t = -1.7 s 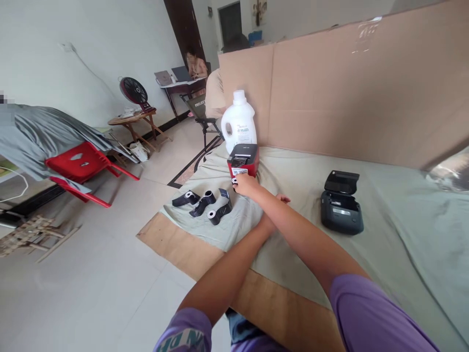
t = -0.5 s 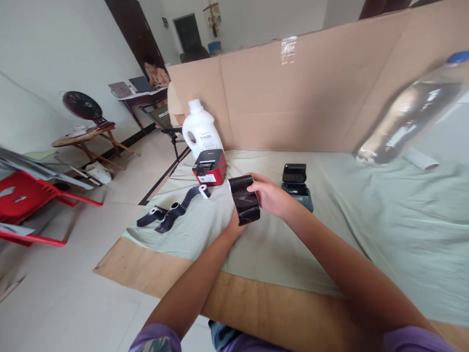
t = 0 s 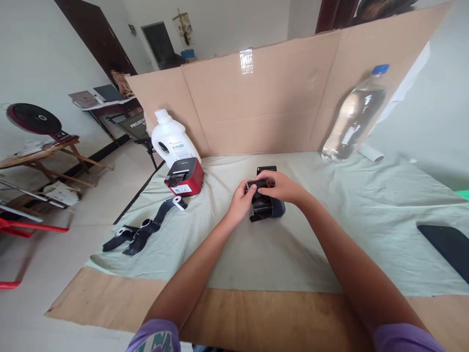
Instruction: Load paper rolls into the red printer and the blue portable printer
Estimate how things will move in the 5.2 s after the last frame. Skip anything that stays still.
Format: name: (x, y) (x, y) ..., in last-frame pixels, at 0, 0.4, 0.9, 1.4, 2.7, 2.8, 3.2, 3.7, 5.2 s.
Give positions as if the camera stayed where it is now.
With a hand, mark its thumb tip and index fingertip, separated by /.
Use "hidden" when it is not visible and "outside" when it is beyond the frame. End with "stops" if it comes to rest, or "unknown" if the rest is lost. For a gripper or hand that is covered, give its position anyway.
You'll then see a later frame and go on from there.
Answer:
blue portable printer: (271, 202) (271, 202) (271, 202) (269, 196) (269, 201) (275, 196) (352, 174) (360, 180) (358, 180)
black paper roll: (256, 187) (270, 188) (267, 190) (269, 196) hidden hidden hidden hidden hidden
left hand: (257, 183)/(255, 182) (276, 209)/(260, 197) (274, 210)/(261, 199) (275, 214)/(275, 210) (266, 192)/(260, 186) (274, 190)/(266, 183) (357, 174)/(343, 164) (364, 183)/(343, 171) (161, 193)/(157, 186)
right hand: (259, 190)/(256, 185) (273, 187)/(270, 182) (270, 190)/(267, 186) (273, 175)/(273, 167) (270, 188)/(269, 187) (279, 182)/(276, 183) (370, 155)/(359, 160) (381, 164)/(370, 167) (199, 186)/(201, 175)

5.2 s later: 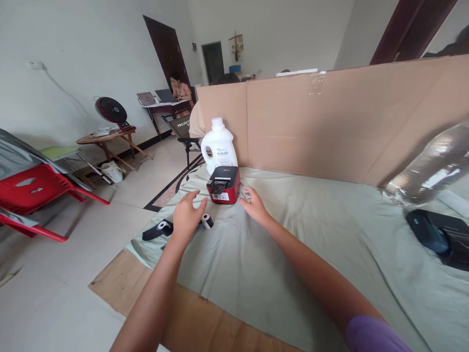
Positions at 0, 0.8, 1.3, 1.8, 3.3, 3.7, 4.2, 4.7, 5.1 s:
red printer: (224, 185) (296, 203) (310, 214) (311, 215) (310, 214) (309, 215) (311, 213) (326, 210) (326, 210)
black paper roll: hidden hidden hidden hidden (316, 206) (311, 205) (319, 209) (315, 239) (309, 230)
left hand: (206, 198)/(201, 190) (282, 210)/(280, 198) (298, 221)/(289, 204) (293, 221)/(294, 214) (295, 208)/(297, 201) (304, 209)/(305, 205) (308, 209)/(312, 203) (302, 237)/(311, 227) (291, 230)/(287, 216)
right hand: (239, 198)/(241, 187) (294, 225)/(313, 197) (308, 235)/(329, 207) (311, 234)/(333, 206) (310, 235)/(327, 209) (309, 235)/(321, 214) (313, 236)/(333, 208) (322, 235)/(311, 230) (318, 239)/(312, 221)

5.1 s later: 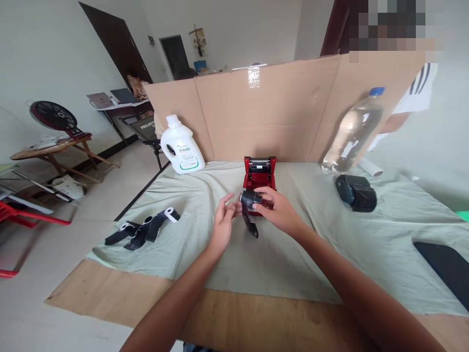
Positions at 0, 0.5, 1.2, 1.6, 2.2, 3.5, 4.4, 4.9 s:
black paper roll: (171, 214) (171, 214) (171, 214) (171, 214) (171, 214) (171, 214) (254, 194) (246, 200)
black paper roll: (250, 200) (252, 201) (247, 205) (246, 208) (247, 211) (164, 197) stops
left hand: (236, 203)/(235, 194) (250, 213)/(243, 197) (243, 212)/(237, 192) (244, 214)/(233, 193) (246, 218)/(244, 208) (157, 196)/(160, 181) (257, 208)/(260, 195) (254, 207)/(246, 182)
right hand: (255, 206)/(252, 193) (259, 199)/(258, 190) (256, 198)/(253, 206) (254, 200)/(253, 209) (252, 201)/(257, 216) (233, 240)/(231, 246) (256, 190)/(257, 196) (246, 202)/(242, 195)

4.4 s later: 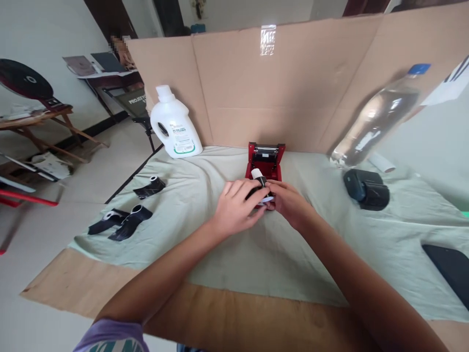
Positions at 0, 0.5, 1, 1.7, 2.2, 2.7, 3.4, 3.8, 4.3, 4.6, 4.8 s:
red printer: (265, 167) (265, 167) (265, 167) (265, 167) (265, 167) (265, 167) (264, 180) stops
black paper roll: (260, 188) (249, 192) (264, 173) (261, 175) (262, 172) (261, 174) hidden hidden hidden hidden hidden
left hand: (262, 204)/(268, 189) (259, 202)/(251, 174) (261, 198)/(251, 181) (265, 191)/(253, 177) (266, 191)/(255, 178) (266, 195)/(258, 178) (253, 197)/(262, 192) (259, 196)/(252, 174) (256, 197)/(250, 173) (257, 198)/(250, 173) (256, 199)/(250, 178)
right hand: (264, 184)/(264, 190) (251, 198)/(246, 188) (271, 173)/(266, 173) (267, 173)/(260, 172) (269, 173)/(265, 170) (265, 177)/(262, 173) (281, 159)/(281, 160) (279, 177)/(283, 164) (281, 175)/(280, 164) (282, 176)/(282, 165) (281, 179)/(280, 166)

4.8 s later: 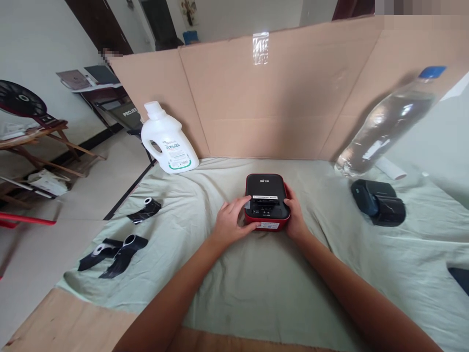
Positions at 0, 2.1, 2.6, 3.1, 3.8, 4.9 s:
blue portable printer: (378, 202) (378, 202) (378, 202) (334, 206) (283, 211) (269, 213)
red printer: (266, 201) (179, 180) stops
black paper roll: (151, 205) (151, 204) (157, 240) (157, 252) (151, 254) (151, 254)
left hand: (259, 222)/(251, 198) (152, 211)/(157, 202) (155, 246)/(166, 232) (162, 253)/(175, 232) (256, 283)/(261, 254) unknown

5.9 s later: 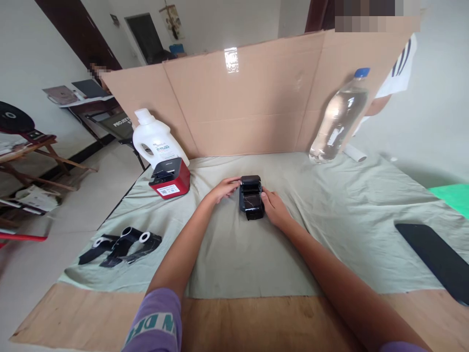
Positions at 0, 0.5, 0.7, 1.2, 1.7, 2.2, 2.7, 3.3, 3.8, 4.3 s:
black paper roll: hidden (251, 188) (252, 186) (214, 195) (178, 221) (171, 238) stops
black paper roll: (148, 241) (148, 241) (148, 241) (148, 241) (148, 241) (148, 241) (148, 241) (148, 241) (145, 239) (175, 209)
left hand: (244, 181)/(243, 182) (250, 190)/(250, 187) (249, 191)/(252, 188) (217, 201)/(211, 192) (181, 224)/(176, 215) (156, 240)/(151, 233) (102, 245)/(89, 240) (106, 243)/(99, 232) (150, 241)/(154, 229) (178, 216)/(182, 198)
right hand: (263, 192)/(256, 189) (263, 192)/(256, 190) (263, 192)/(256, 190) (264, 191)/(257, 188) (263, 191)/(259, 187) (263, 191)/(259, 187) (263, 191)/(260, 187) (262, 192)/(260, 187) (262, 192)/(260, 187) (250, 195)/(246, 188)

